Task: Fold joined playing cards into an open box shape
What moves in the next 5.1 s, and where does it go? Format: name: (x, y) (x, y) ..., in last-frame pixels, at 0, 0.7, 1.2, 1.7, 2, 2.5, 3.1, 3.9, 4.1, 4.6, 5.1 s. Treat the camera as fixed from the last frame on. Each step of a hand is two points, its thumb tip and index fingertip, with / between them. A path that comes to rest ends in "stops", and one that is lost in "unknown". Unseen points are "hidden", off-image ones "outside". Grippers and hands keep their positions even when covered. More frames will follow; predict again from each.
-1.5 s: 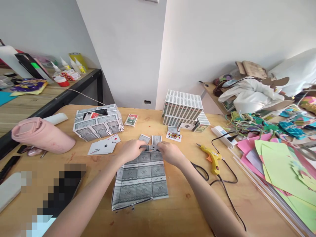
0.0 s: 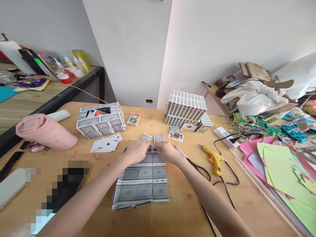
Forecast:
joined playing-card sheet with folded sides: (141, 177) (142, 178) (144, 176) (146, 175) (146, 176) (145, 176) (147, 173) (146, 172) (143, 176) (146, 176) (142, 178)
left hand: (145, 149)/(148, 150) (146, 149)/(147, 150) (143, 149)/(142, 150) (143, 148)/(143, 150) (143, 148)/(143, 150) (143, 148)/(144, 150) (148, 145)/(149, 148) (142, 140)/(149, 138) (145, 140)/(151, 140) (153, 143)/(156, 145) (154, 144)/(155, 145)
right hand: (158, 148)/(156, 152) (160, 148)/(156, 152) (161, 147)/(159, 151) (161, 146)/(162, 149) (161, 147)/(159, 149) (161, 147)/(156, 148) (160, 147)/(155, 145) (176, 139)/(169, 134) (169, 135)/(165, 137) (156, 150)/(164, 152) (161, 151)/(168, 154)

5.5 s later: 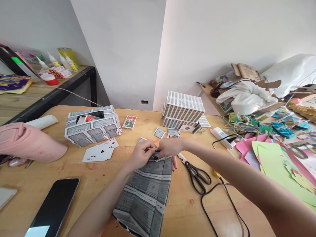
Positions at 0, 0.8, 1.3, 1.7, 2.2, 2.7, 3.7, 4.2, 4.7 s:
joined playing-card sheet with folded sides: (145, 192) (148, 193) (165, 163) (160, 171) (163, 172) (165, 172) (166, 179) (163, 177) (162, 175)
left hand: (157, 148)/(155, 154) (157, 154)/(154, 159) (146, 139)/(150, 137) (152, 141)/(153, 140) (153, 143)/(156, 140) (150, 147)/(157, 136) (141, 159)/(159, 150) (150, 146)/(150, 152) (149, 144)/(148, 150)
right hand: (159, 158)/(167, 161) (157, 158)/(161, 160) (171, 129)/(157, 133) (157, 136)/(147, 137) (158, 137)/(148, 137) (158, 135)/(151, 133) (172, 154)/(162, 141) (172, 150)/(163, 139) (169, 148)/(163, 140)

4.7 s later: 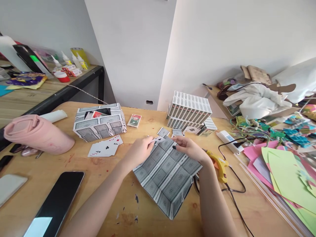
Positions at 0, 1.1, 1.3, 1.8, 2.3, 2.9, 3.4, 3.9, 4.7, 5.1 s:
joined playing-card sheet with folded sides: (166, 174) (145, 169) (144, 169) (146, 169) (146, 169) (146, 169) (143, 163) stops
left hand: (153, 142)/(153, 148) (155, 182)/(153, 157) (155, 181)/(154, 157) (158, 191)/(155, 158) (157, 191)/(155, 158) (157, 190)/(154, 158) (153, 184)/(150, 154) (155, 174)/(150, 153) stops
right hand: (174, 148)/(168, 139) (161, 167)/(161, 165) (161, 167)/(161, 165) (162, 167)/(163, 164) (162, 180)/(161, 168) (164, 177)/(166, 168) (163, 153)/(162, 154) (163, 152)/(163, 156) (166, 152)/(166, 155) (167, 152)/(167, 156)

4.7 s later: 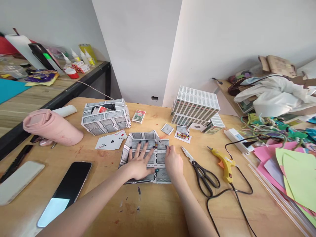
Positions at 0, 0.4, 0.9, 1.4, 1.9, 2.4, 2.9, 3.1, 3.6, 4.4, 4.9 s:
joined playing-card sheet with folded sides: (146, 159) (147, 159) (149, 160) (145, 166) (145, 166) (145, 166) (146, 168) (147, 170) stops
left hand: (157, 169)/(153, 149) (156, 169)/(153, 149) (156, 169)/(153, 151) (157, 138)/(157, 141) (159, 133)/(152, 137) (159, 134)/(154, 138) (159, 134)/(155, 139) (160, 136)/(157, 141) (158, 135)/(158, 137) (157, 137)/(160, 138) (156, 140)/(159, 143)
right hand: (168, 148)/(169, 152) (170, 148)/(170, 152) (166, 151)/(166, 148) (164, 146)/(163, 141) (165, 146)/(163, 142) (165, 146)/(163, 142) (166, 147)/(163, 142) (166, 148)/(163, 143) (167, 147)/(164, 142) (167, 148)/(164, 143) (167, 147)/(166, 147)

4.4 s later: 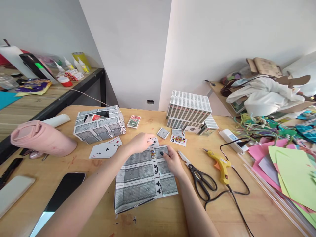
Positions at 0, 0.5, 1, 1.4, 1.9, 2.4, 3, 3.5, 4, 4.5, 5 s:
joined playing-card sheet with folded sides: (144, 177) (145, 177) (152, 185) (153, 185) (155, 184) (156, 187) (156, 188) (156, 190) (157, 193) (158, 194) (158, 190)
left hand: (152, 142)/(156, 144) (152, 145)/(154, 148) (151, 146)/(155, 147) (147, 145)/(153, 145) (149, 149)/(151, 150) (149, 151)/(151, 152) (149, 149)/(153, 151) (149, 152)/(152, 154) (149, 154)/(152, 155) (150, 155)/(155, 154) (149, 150)/(153, 152)

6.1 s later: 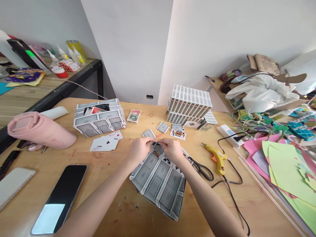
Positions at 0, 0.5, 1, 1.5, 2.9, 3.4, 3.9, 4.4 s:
joined playing-card sheet with folded sides: (159, 179) (159, 180) (159, 180) (154, 171) (144, 157) stops
left hand: (151, 142)/(155, 142) (150, 144)/(154, 144) (149, 147)/(154, 146) (154, 140)/(159, 137) (147, 176)/(156, 150) (147, 179)/(157, 151) (148, 174)/(157, 152) unknown
right hand: (161, 143)/(157, 144) (161, 143)/(156, 143) (162, 143)/(156, 144) (166, 146)/(165, 147) (162, 157)/(163, 156) (162, 165)/(162, 164) (167, 154)/(165, 154) (167, 151)/(167, 152)

